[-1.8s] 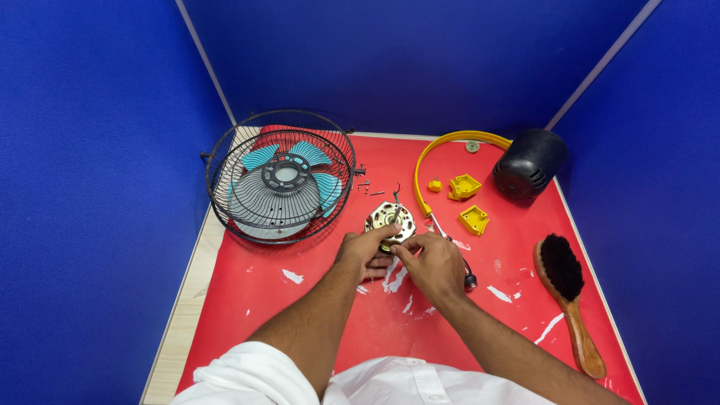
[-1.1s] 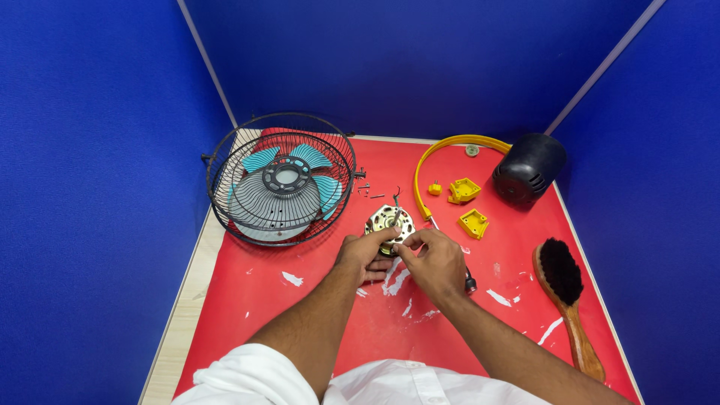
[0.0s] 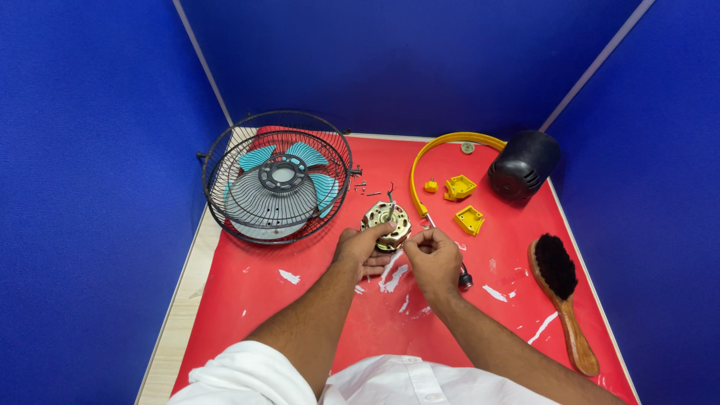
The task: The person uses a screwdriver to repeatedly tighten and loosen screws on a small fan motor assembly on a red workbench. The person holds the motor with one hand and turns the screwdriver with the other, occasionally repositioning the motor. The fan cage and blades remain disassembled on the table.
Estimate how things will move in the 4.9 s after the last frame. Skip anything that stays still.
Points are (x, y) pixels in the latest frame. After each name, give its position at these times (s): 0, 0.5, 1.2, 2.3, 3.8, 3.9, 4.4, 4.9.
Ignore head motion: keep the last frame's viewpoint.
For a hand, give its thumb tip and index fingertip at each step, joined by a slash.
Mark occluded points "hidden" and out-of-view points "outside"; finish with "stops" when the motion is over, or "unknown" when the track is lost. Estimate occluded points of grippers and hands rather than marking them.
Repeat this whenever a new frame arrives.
brass-colored fan motor: (386, 226) (377, 214) (358, 221) (362, 232) (373, 231) stops
black and red handled screwdriver: (462, 276) (462, 276) (462, 276) hidden (435, 206) (427, 209) (397, 208) (404, 205)
long silver screw: (408, 237) hidden hidden (376, 187) stops
left hand: (393, 225)/(385, 241) (375, 208)/(373, 221) (352, 217)/(347, 226) (360, 229)/(342, 231) (370, 231)/(363, 236) stops
right hand: (409, 241)/(413, 243) (411, 252)/(405, 244) (386, 232)/(386, 226) (405, 188)/(403, 181) (431, 197)/(449, 164) (422, 199)/(439, 165) (387, 213)/(396, 176) (392, 208)/(407, 173)

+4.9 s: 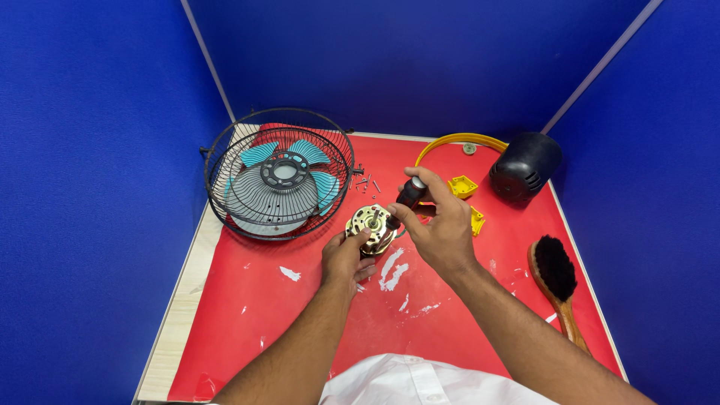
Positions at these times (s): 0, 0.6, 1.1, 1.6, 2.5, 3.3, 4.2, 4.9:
black and red handled screwdriver: (404, 202) (395, 207) (383, 209) (400, 206) (409, 209) (390, 207) stops
right hand: (391, 207)/(407, 172) (379, 214)/(392, 176) (378, 220)/(374, 177) (394, 213)/(399, 174) (400, 204)/(420, 171) (378, 215)/(387, 172) (379, 215)/(372, 185) (381, 204)/(376, 177)

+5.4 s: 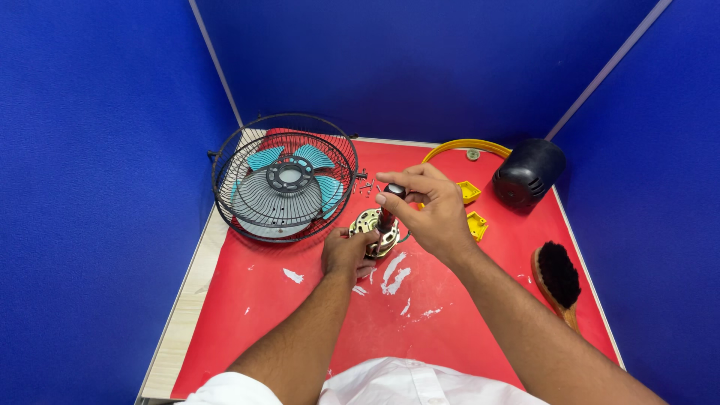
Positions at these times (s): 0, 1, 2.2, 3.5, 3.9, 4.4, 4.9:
right hand: (381, 201)/(381, 177) (400, 202)/(384, 180) (391, 197)/(380, 174) (384, 203)/(386, 183) (393, 204)/(386, 180) (388, 206)/(387, 184) (385, 204)/(377, 183)

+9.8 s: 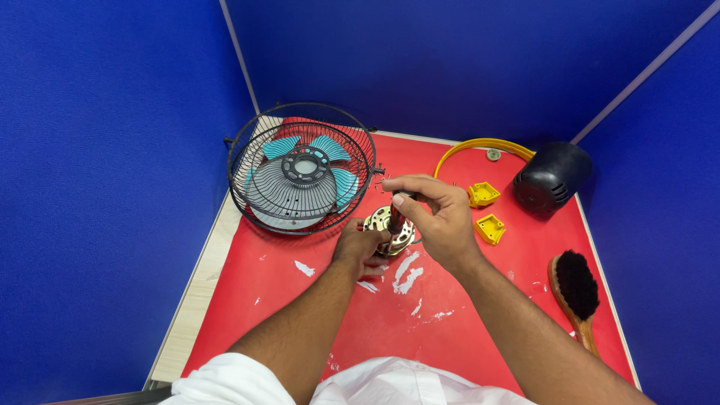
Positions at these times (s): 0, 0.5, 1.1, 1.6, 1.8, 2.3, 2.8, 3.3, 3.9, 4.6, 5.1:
right hand: (395, 200)/(387, 186) (394, 198)/(388, 180) (396, 199)/(389, 184) (397, 198)/(389, 181) (388, 197)/(383, 181) (397, 197)/(385, 183) (391, 197)/(381, 183) (384, 191)/(385, 176) (386, 197)/(384, 183) (383, 198)/(379, 180) (377, 199)/(383, 177)

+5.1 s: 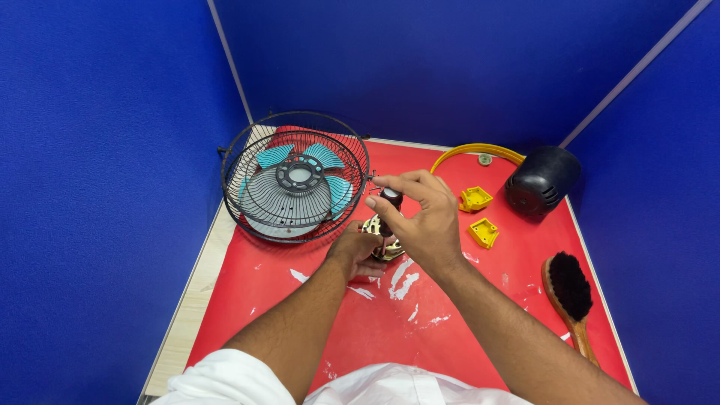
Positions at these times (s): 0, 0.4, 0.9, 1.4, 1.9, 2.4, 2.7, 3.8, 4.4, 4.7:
black and red handled screwdriver: (388, 210) (396, 219) (398, 217) (403, 221) (429, 216) (449, 267) (438, 254) (437, 245) stops
left hand: (387, 240)/(376, 231) (389, 240)/(374, 229) (394, 236)/(376, 229) (393, 239)/(374, 231) (396, 237)/(372, 229) (396, 238)/(372, 231) (396, 237)/(370, 232) (394, 226)/(370, 226) stops
right hand: (372, 202)/(378, 180) (390, 201)/(381, 184) (400, 198)/(395, 174) (399, 205)/(402, 190) (440, 191)/(448, 178) (449, 227)/(458, 217) (432, 241)/(441, 210) (402, 267)/(410, 267) (383, 274)/(383, 270) (401, 277)/(402, 274)

